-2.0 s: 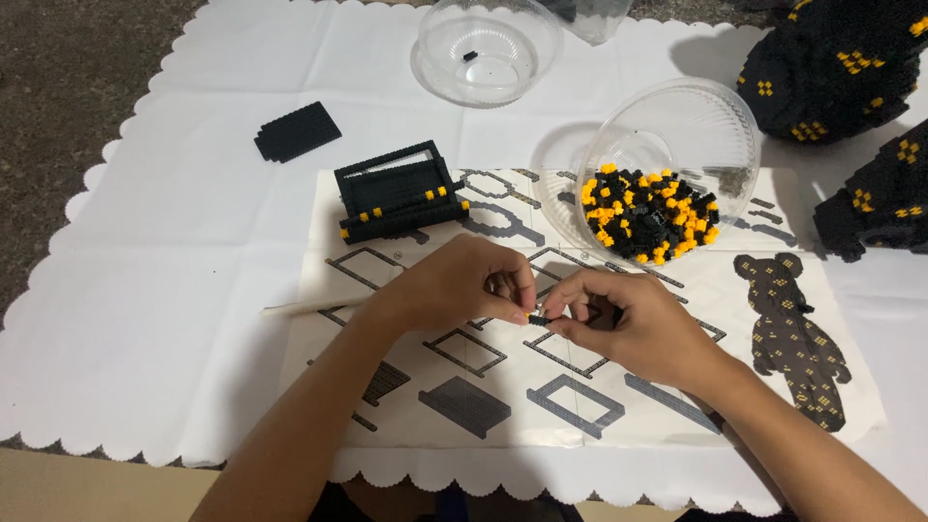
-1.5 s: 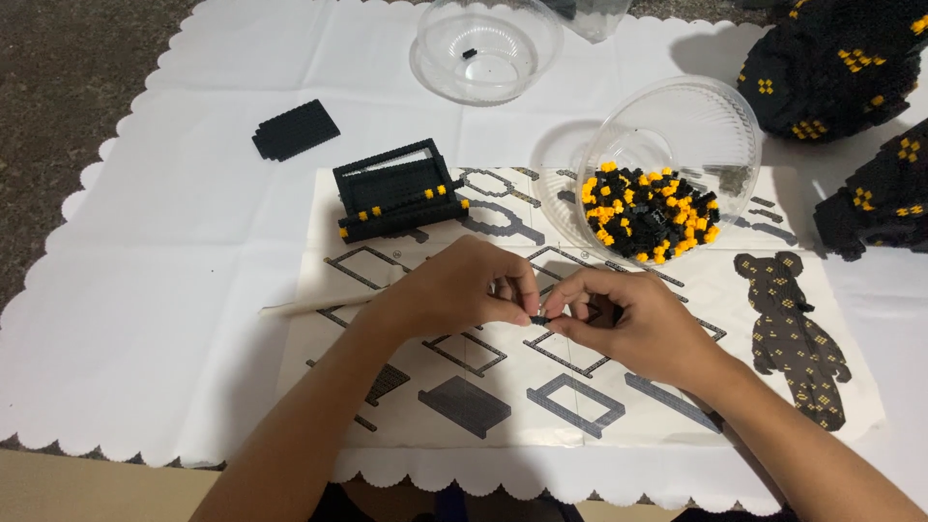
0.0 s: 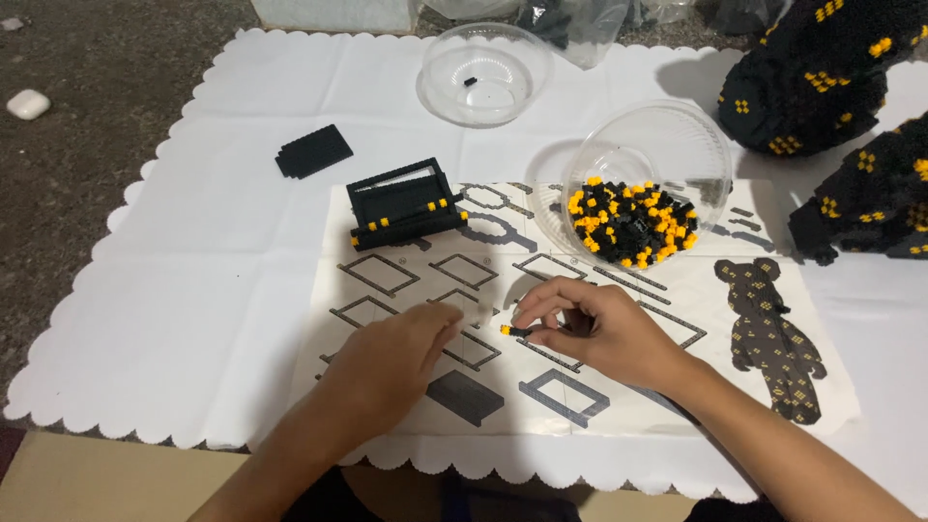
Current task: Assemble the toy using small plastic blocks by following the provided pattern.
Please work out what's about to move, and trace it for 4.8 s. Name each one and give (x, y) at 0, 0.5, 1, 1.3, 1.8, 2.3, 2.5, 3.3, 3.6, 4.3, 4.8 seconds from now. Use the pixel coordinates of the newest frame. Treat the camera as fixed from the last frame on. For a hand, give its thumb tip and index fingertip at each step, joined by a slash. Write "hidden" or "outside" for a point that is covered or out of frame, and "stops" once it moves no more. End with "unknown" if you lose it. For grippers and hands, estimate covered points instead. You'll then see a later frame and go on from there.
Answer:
L-shaped black and yellow block strip: (519, 332) (519, 335) (522, 340) (524, 341) (515, 342) (517, 340) (516, 339) (516, 341) (513, 341) (512, 341) (554, 331)
small white mallet: hidden (492, 315) (493, 338) (497, 342) (484, 325) (486, 333) (485, 334) (489, 335) (489, 327) (490, 333) (413, 296)
left hand: (451, 326)/(456, 335) (480, 327)/(485, 325) (481, 351)/(472, 371) (487, 357)/(485, 366) (469, 326)/(475, 339) (470, 335)/(476, 348) (467, 333)/(475, 342) (481, 339)/(470, 360) (472, 331)/(477, 346) (468, 333)/(475, 345) (450, 256)/(451, 263)

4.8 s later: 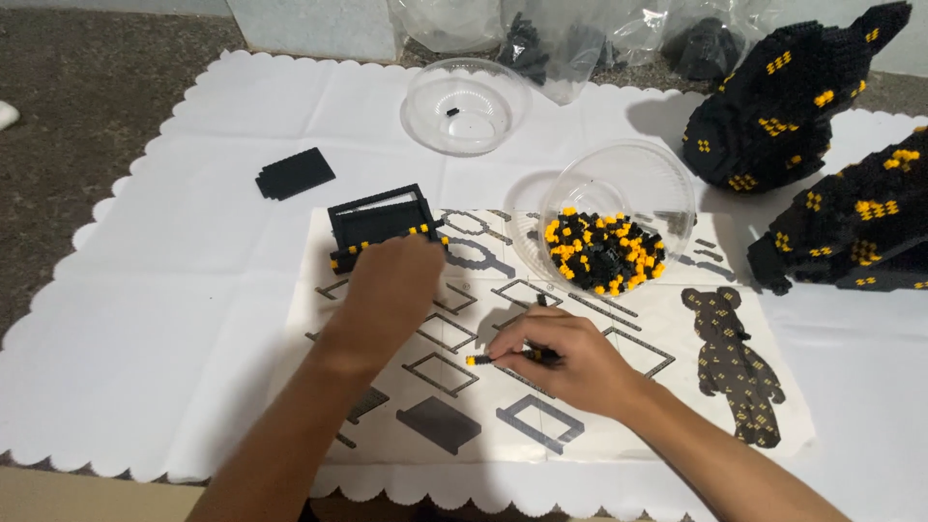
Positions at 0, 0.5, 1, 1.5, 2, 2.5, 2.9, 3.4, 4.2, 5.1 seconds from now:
small white mallet: (402, 323) (335, 283) stops
tiny yellow block: hidden hidden hidden (668, 327) (668, 327) (659, 209) hidden hidden hidden hidden
left hand: (426, 278)/(427, 285) (468, 254)/(440, 268) (485, 270)/(474, 275) (484, 269)/(468, 277) (481, 269)/(473, 278) (485, 272)/(470, 280) (486, 272)/(468, 283) (486, 273)/(473, 282) (484, 273)/(480, 276) (611, 439)/(626, 459)
right hand: (496, 362)/(489, 354) (623, 245)/(628, 238) (624, 277)/(622, 254) (641, 246)/(629, 235) (689, 311)/(678, 301) (678, 256)/(673, 228) (666, 300)/(659, 298) (663, 277)/(660, 253) (614, 226)/(609, 216) outside/(463, 516)

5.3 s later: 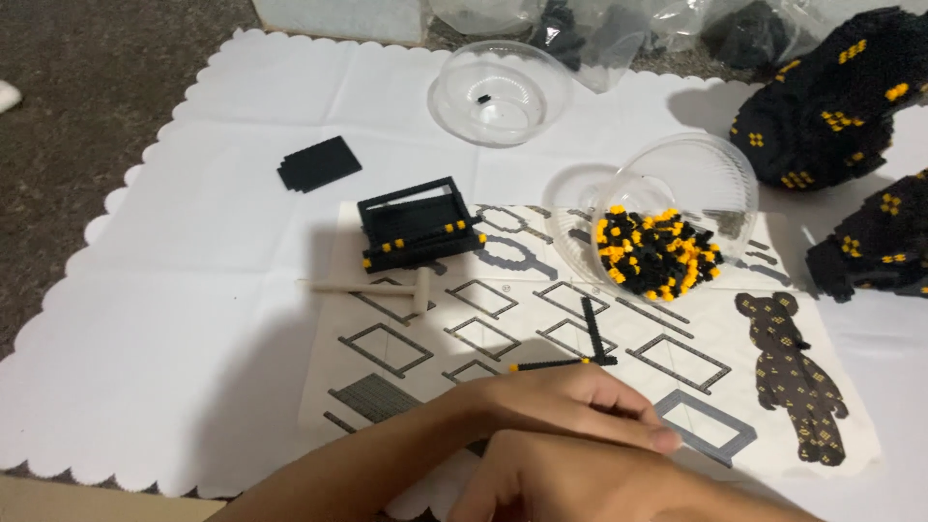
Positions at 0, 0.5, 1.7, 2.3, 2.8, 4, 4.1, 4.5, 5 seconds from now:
L-shaped black and yellow block strip: (587, 348) (587, 348) (556, 354) (535, 340) (556, 294) (575, 270) stops
small yellow and black block piece: hidden hidden (514, 357) (509, 346) (535, 289) (557, 263) stops
left hand: (673, 443)/(642, 468) (581, 375)/(624, 339) (512, 199)/(519, 183) (524, 229)/(529, 224) (529, 264)/(537, 252) (545, 263)/(551, 254) stops
right hand: outside (542, 501)/(534, 492) (558, 371)/(536, 338) (548, 349)/(542, 349) (578, 306)/(570, 309) (602, 283)/(591, 290) stops

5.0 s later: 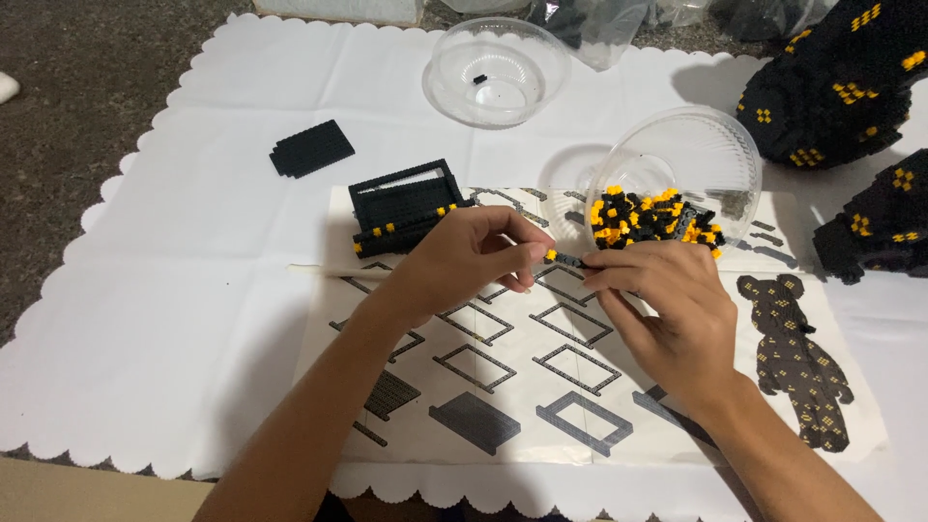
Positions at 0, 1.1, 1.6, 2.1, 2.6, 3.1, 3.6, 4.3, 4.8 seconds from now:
small yellow and black block piece: (551, 255) (552, 265) (550, 266) (548, 272) (561, 307) (579, 399) (579, 399) hidden hidden
left hand: (542, 252)/(546, 248) (541, 265)/(548, 259) (542, 267)/(549, 260) (545, 273)/(550, 268) (552, 276)/(573, 250) (550, 296)/(557, 277) (564, 359)/(558, 347) (527, 251)/(529, 246) (545, 272)/(553, 259)
right hand: (597, 277)/(588, 286) (599, 290)/(591, 298) (598, 294)/(589, 299) (592, 296)/(586, 306) (594, 296)/(586, 309) (600, 275)/(592, 287) (602, 272)/(596, 278) (596, 278)/(588, 275) (595, 279)/(589, 274)

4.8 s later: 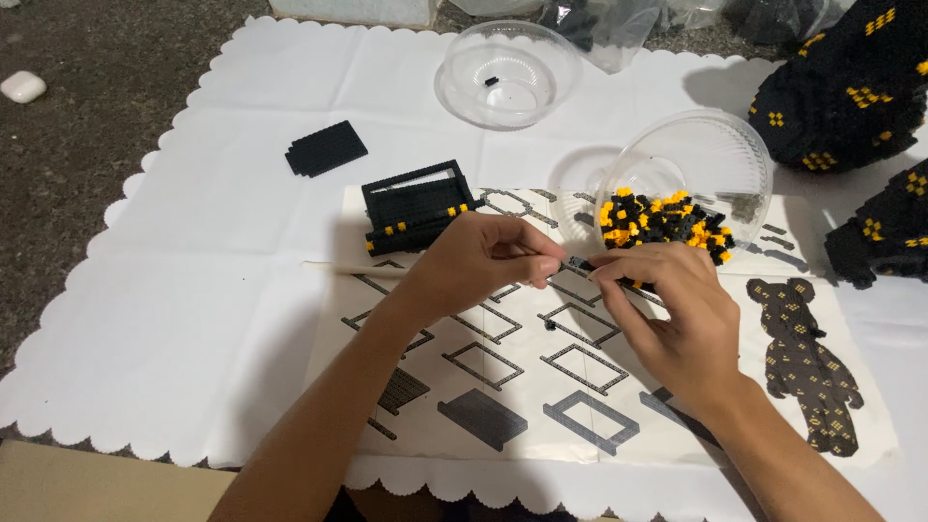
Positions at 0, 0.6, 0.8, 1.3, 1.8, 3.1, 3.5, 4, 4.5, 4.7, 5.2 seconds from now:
L-shaped black and yellow block strip: (584, 265) (581, 268) (581, 268) (578, 268) (576, 269) (602, 280) (606, 298) (556, 322) (588, 314) (589, 315) (588, 331)
tiny black block: (550, 325) (550, 325) (550, 325) (550, 325) (550, 325) (550, 325) hidden hidden hidden (553, 256) hidden
small yellow and black block piece: hidden hidden hidden hidden hidden hidden (553, 276) (538, 318) (546, 295) (547, 294) (543, 306)
left hand: (553, 270)/(561, 257) (559, 266)/(569, 254) (559, 267)/(569, 255) (556, 267)/(564, 258) (557, 271)/(565, 262) (560, 269)/(571, 257) (536, 342)/(535, 332) (525, 276)/(531, 279) (524, 240)/(534, 228) (535, 263)/(547, 254) (539, 301)/(546, 284)
right hand: (604, 277)/(598, 272) (599, 280)/(597, 275) (599, 280)/(594, 274) (599, 283)/(593, 277) (594, 280)/(591, 275) (595, 284)/(594, 277) (591, 299)/(585, 285) (559, 329)/(552, 293) (563, 312)/(559, 278) (560, 311)/(563, 273) (554, 327)/(570, 277)

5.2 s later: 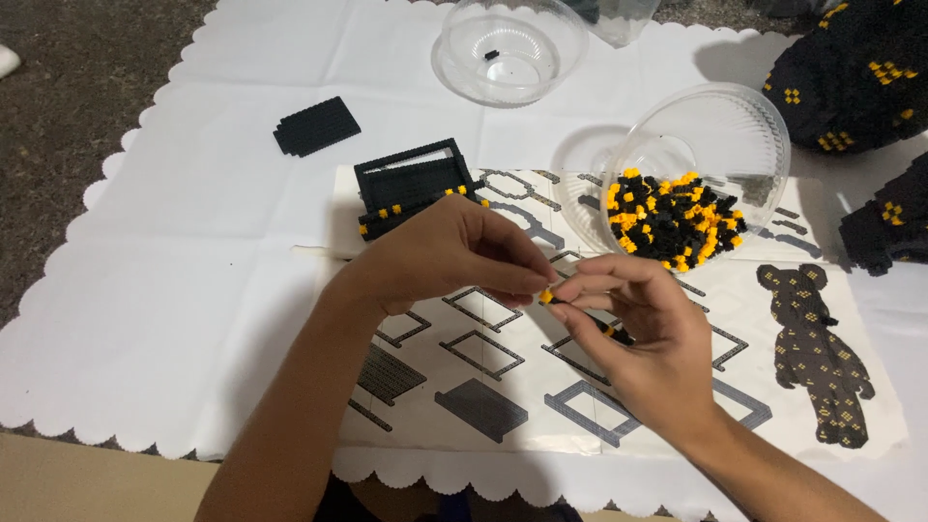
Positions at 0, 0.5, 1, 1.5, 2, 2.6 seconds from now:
L-shaped black and yellow block strip: (594, 322) (574, 284) (576, 284) (573, 284) (567, 290) (559, 304)
small yellow and black block piece: (547, 296) (561, 278) (563, 277) (560, 276) (556, 284) (538, 298)
left hand: (543, 291)/(551, 272) (551, 276)/(559, 258) (553, 278)/(561, 260) (550, 278)/(555, 260) (549, 284)/(553, 272) (415, 257)/(417, 245)
right hand: (558, 317)/(576, 265) (566, 296)/(588, 249) (566, 294)/(587, 247) (564, 296)/(584, 248) (564, 302)/(576, 252) (559, 315)/(549, 284)

